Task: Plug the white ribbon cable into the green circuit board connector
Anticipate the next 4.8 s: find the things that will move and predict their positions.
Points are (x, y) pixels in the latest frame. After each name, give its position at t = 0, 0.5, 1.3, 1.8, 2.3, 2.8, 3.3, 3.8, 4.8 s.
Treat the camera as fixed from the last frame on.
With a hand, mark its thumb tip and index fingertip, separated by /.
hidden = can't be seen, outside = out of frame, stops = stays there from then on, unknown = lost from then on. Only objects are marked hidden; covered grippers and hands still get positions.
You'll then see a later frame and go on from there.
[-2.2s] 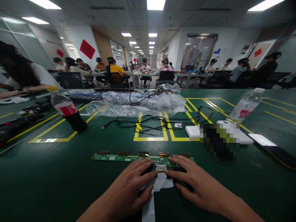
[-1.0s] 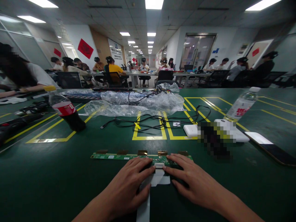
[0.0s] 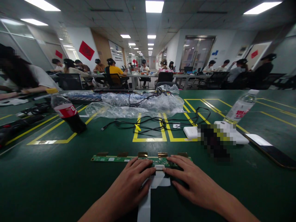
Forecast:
long green circuit board: (142, 158) (143, 159) (143, 158) (142, 158) (141, 159) (141, 159) (98, 159) (62, 154) (59, 154)
white ribbon cable: (153, 184) (153, 184) (153, 184) (153, 184) (153, 184) (152, 184) (109, 178) (68, 170) (135, 189)
left hand: (147, 179)/(158, 170) (147, 180)/(158, 171) (144, 180)/(157, 170) (144, 181)/(157, 170) (145, 181)/(158, 170) (146, 179)/(156, 169) (106, 174)/(113, 159) (71, 156)/(75, 148) (129, 203)/(140, 187)

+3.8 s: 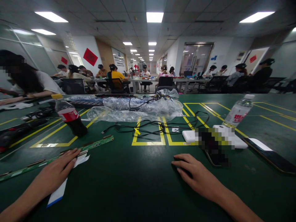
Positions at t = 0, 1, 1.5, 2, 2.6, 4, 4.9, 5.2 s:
long green circuit board: (62, 157) (60, 157) (60, 157) (67, 155) (130, 164) (137, 162) stops
white ribbon cable: (68, 174) (133, 194) (157, 208) (157, 208) (157, 208) (151, 190) stops
left hand: (71, 159)/(75, 151) (126, 208)/(138, 191) (111, 183)/(121, 165) (86, 164)/(85, 155) (134, 187)/(149, 171) (143, 188)/(156, 176) (141, 189)/(155, 177) (140, 188)/(155, 176)
right hand: (179, 170)/(171, 164) (179, 170)/(171, 165) (179, 170)/(171, 165) (179, 170)/(171, 164) (178, 170)/(169, 163) (177, 188)/(162, 175) (174, 189)/(160, 174) (173, 188)/(160, 173)

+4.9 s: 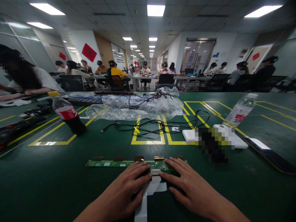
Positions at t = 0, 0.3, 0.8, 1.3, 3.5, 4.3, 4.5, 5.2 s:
long green circuit board: (136, 163) (136, 164) (137, 163) (133, 163) (65, 156) (71, 158) (73, 158) (138, 163)
white ribbon cable: (150, 188) (149, 188) (149, 186) (147, 187) hidden (150, 210) stops
left hand: (140, 188)/(155, 177) (139, 188)/(154, 176) (140, 183)/(153, 174) (142, 183)/(153, 171) unknown
right hand: (173, 189)/(160, 174) (173, 188)/(160, 173) (173, 185)/(159, 171) (176, 182)/(165, 166) (185, 163)/(199, 175) (185, 164)/(189, 175) (201, 168)/(201, 171) (208, 170)/(211, 173)

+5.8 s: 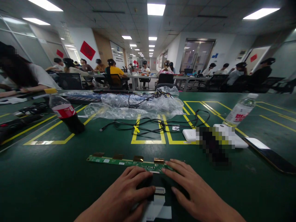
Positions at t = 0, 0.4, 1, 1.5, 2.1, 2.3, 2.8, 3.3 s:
white ribbon cable: (153, 210) (151, 193) (150, 189) stops
left hand: (141, 199)/(160, 193) (139, 190)/(155, 176) (141, 187)/(154, 173) (140, 188)/(154, 176) stops

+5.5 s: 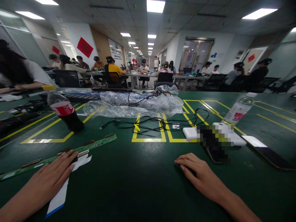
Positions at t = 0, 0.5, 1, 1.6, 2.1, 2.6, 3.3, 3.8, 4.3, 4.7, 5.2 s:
long green circuit board: (64, 155) (58, 156) (52, 157) (52, 157) (52, 157) (78, 161) (125, 167) (134, 166) (134, 166) (137, 166) (137, 167)
white ribbon cable: (68, 176) (68, 177) (68, 177) (147, 187) (155, 198) (155, 198) (155, 198) (155, 198) (153, 194) stops
right hand: (181, 166)/(173, 162) (181, 166)/(173, 162) (181, 167)/(173, 163) (180, 166)/(172, 164) (181, 166)/(173, 164) (181, 166)/(173, 163) (179, 170)/(169, 165) (176, 178)/(167, 168) (177, 176)/(169, 167) (176, 189)/(162, 173) (176, 188)/(162, 178)

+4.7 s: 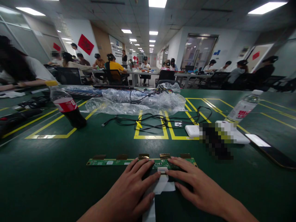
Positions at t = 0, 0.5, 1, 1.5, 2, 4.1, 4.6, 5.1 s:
long green circuit board: (142, 162) (142, 162) (142, 162) (142, 162) (143, 162) (71, 150) (63, 152) (63, 152)
white ribbon cable: (156, 188) (157, 188) (157, 188) (157, 188) (157, 187) (77, 167) (75, 169) (98, 180)
left hand: (148, 193)/(162, 174) (147, 194)/(162, 175) (147, 192)/(161, 174) (147, 195)/(161, 174) (148, 190)/(161, 174) (74, 160)/(77, 147) (75, 159)/(74, 147) (100, 176)/(112, 161)
right hand: (179, 186)/(165, 170) (179, 184)/(166, 174) (179, 186)/(166, 173) (180, 186)/(165, 173) (179, 187)/(166, 172) (185, 165)/(177, 165) stops

